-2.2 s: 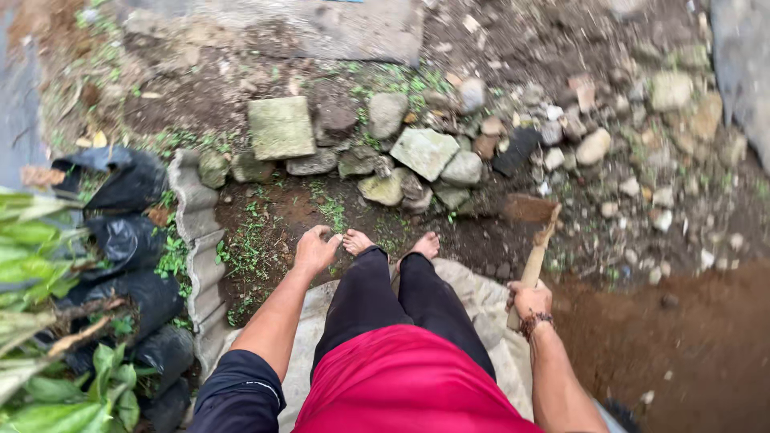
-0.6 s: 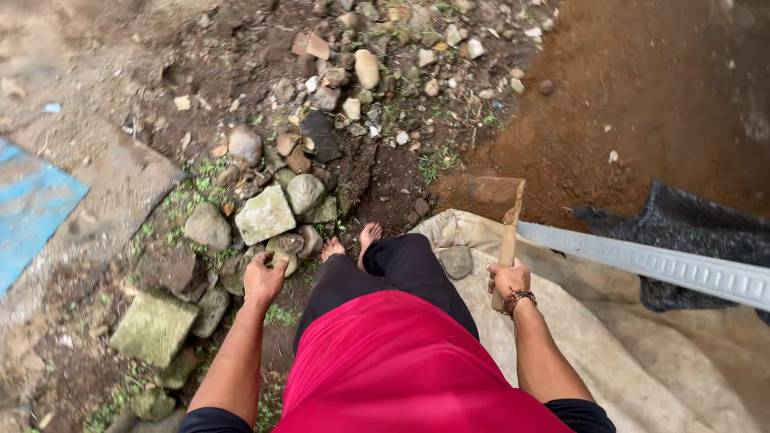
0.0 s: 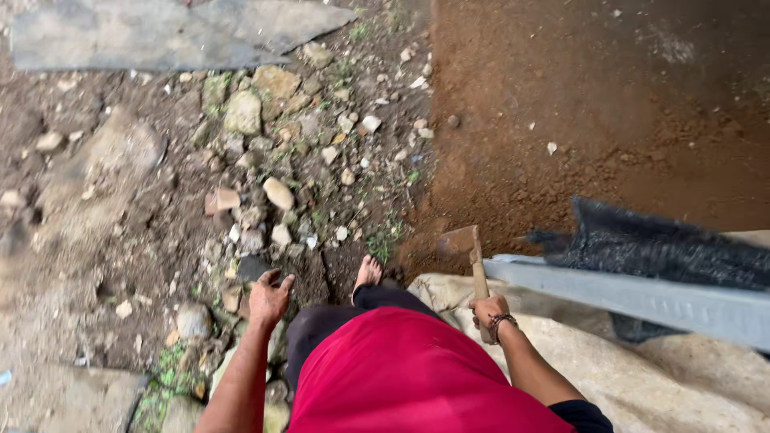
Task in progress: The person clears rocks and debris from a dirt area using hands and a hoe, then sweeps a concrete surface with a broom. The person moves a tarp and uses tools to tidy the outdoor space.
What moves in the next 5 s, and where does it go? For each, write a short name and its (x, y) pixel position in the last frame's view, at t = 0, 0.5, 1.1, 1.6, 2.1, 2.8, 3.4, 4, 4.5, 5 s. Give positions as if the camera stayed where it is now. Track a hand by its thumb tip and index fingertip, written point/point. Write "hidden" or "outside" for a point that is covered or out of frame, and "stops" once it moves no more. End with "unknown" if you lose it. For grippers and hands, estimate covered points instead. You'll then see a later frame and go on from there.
small hoe with wooden handle: (479, 274) (485, 245) (494, 230) (502, 218) (509, 184) (529, 153) (579, 163) (636, 127) (691, 122) (763, 88)
left hand: (291, 277)/(276, 272) (354, 163)/(339, 158) (466, 39)/(457, 36) outside outside outside outside outside outside outside
right hand: (469, 303)/(473, 312) (488, 240)/(492, 246) (512, 197)/(507, 204) (549, 154)/(543, 161) (559, 94)/(555, 105) (591, 62)/(595, 77) (673, 69)/(667, 82) (765, 24)/(754, 34) outside outside

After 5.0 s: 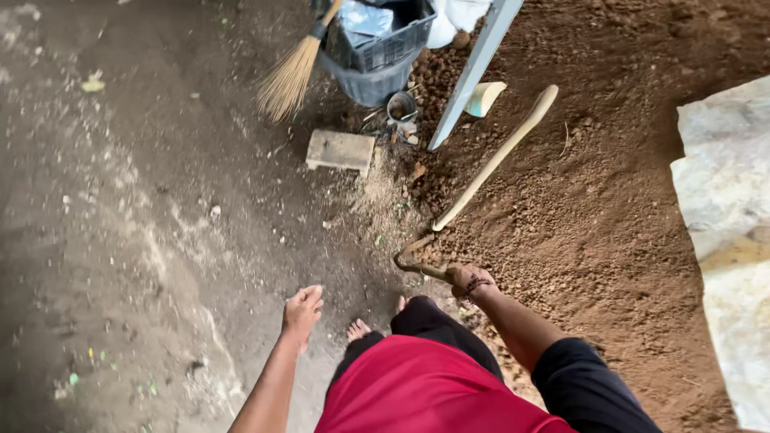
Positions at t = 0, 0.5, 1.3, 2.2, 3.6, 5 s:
small hoe with wooden handle: (423, 267) (452, 194) (403, 182) (403, 182) hidden hidden
straw broom with bamboo handle: (322, 24) (322, 24) (338, 20) (410, 144) outside outside
left hand: (318, 291)/(319, 289) (310, 178)/(310, 182) (366, 1)/outside (410, 161)/(405, 161) outside unknown
right hand: (457, 287)/(452, 280) (467, 150)/(468, 143) (380, 156)/(389, 158) (326, 278)/(339, 280) outside outside

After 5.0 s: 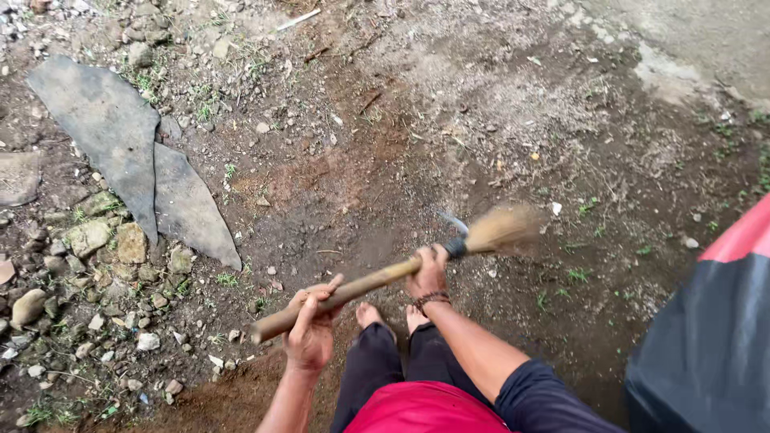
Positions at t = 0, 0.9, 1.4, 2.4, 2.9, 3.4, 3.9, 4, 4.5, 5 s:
straw broom with bamboo handle: (403, 269) (420, 124) (452, 42) outside outside outside outside outside outside outside
left hand: (314, 294)/(323, 290) (376, 100)/(377, 94) (400, 16)/(402, 17) outside outside outside outside outside outside outside
right hand: (407, 259)/(412, 247) (434, 133)/(439, 126) (453, 74)/(455, 65) outside outside outside outside outside outside outside

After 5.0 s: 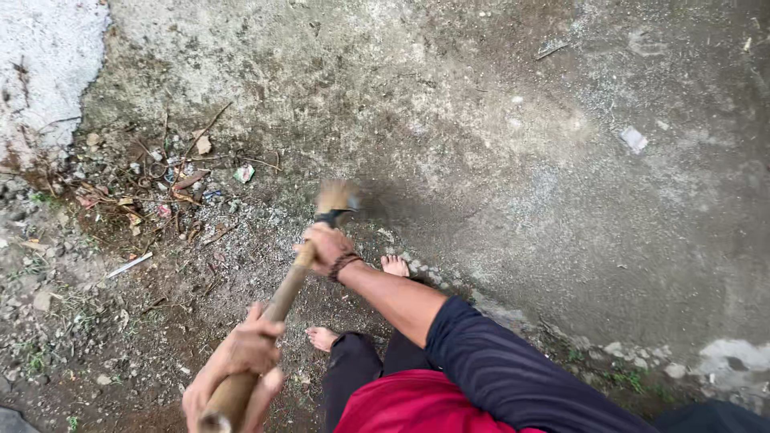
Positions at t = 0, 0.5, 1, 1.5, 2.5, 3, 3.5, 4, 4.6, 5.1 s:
straw broom with bamboo handle: (304, 259) (356, 248) (313, 256) (559, 230) (638, 142) (590, 122) (546, 112) (427, 83) (360, 67) (348, 163)
left hand: (284, 370)/(278, 370) (302, 339)/(306, 335) (314, 414)/(307, 406) (589, 376)/(577, 313) (719, 212)/(695, 205) (652, 160)/(636, 163) (573, 145)/(558, 146) (501, 133)/(466, 133) (432, 70)/(411, 80) (360, 172)/(356, 179)
right hand: (311, 242)/(312, 244) (351, 228)/(353, 225) (321, 223)/(311, 233) (556, 211)/(558, 214) (603, 145)/(597, 126) (560, 125)/(557, 116) (514, 122)/(514, 124) (408, 100)/(403, 87) (349, 91)/(348, 83) (346, 173)/(347, 172)

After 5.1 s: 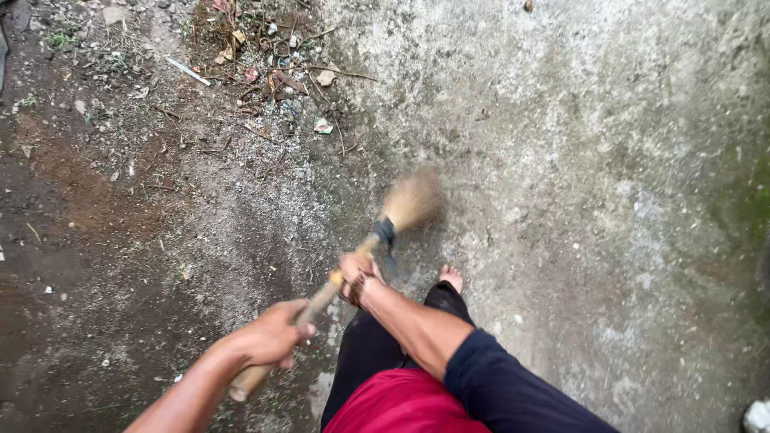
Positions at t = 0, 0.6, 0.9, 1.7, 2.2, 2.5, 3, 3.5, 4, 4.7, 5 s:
straw broom with bamboo handle: (346, 271) (312, 290) (288, 202) (372, 70) (427, 12) outside outside outside outside outside outside
left hand: (322, 328)/(320, 318) (260, 325)/(273, 312) (263, 295)/(252, 249) (374, 134)/(348, 101) (430, 32)/(420, 26) outside outside outside outside outside outside
right hand: (349, 252)/(351, 251) (324, 251)/(333, 253) (291, 193)/(303, 186) (360, 84)/(367, 81) (409, 37)/(416, 37) outside outside outside outside outside outside

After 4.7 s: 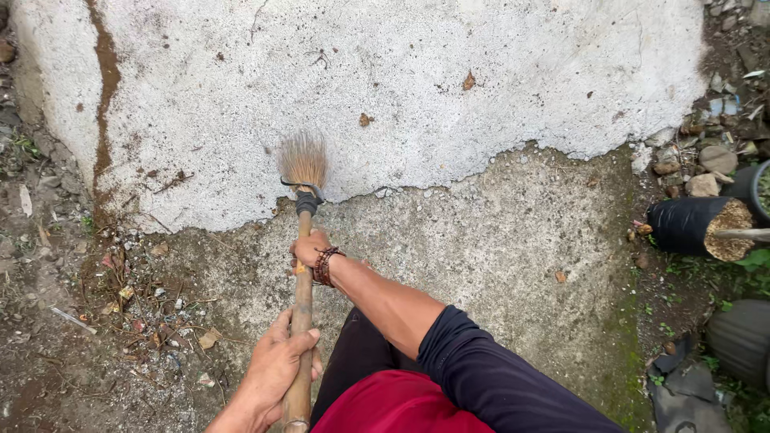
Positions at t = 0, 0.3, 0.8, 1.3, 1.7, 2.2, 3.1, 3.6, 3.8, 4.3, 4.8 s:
straw broom with bamboo handle: (303, 256) (369, 217) (374, 200) (386, 191) (275, 333) (246, 385) (116, 415) (89, 415) (154, 342) (97, 295) (214, 180)
left hand: (323, 333)/(319, 311) (383, 309)/(363, 268) (396, 246)/(379, 234) (400, 260)/(389, 243) (315, 419)/(292, 391) outside outside outside outside/(124, 419) (76, 378)/(77, 349) (181, 231)/(191, 219)
right hand: (298, 247)/(301, 245) (360, 203)/(364, 197) (364, 195)/(369, 198) (375, 193)/(379, 188) (277, 316)/(279, 309) (258, 348)/(265, 355) (140, 386)/(145, 379) (124, 375)/(126, 370) (188, 309)/(188, 300) (123, 278)/(128, 277) (231, 173)/(232, 177)

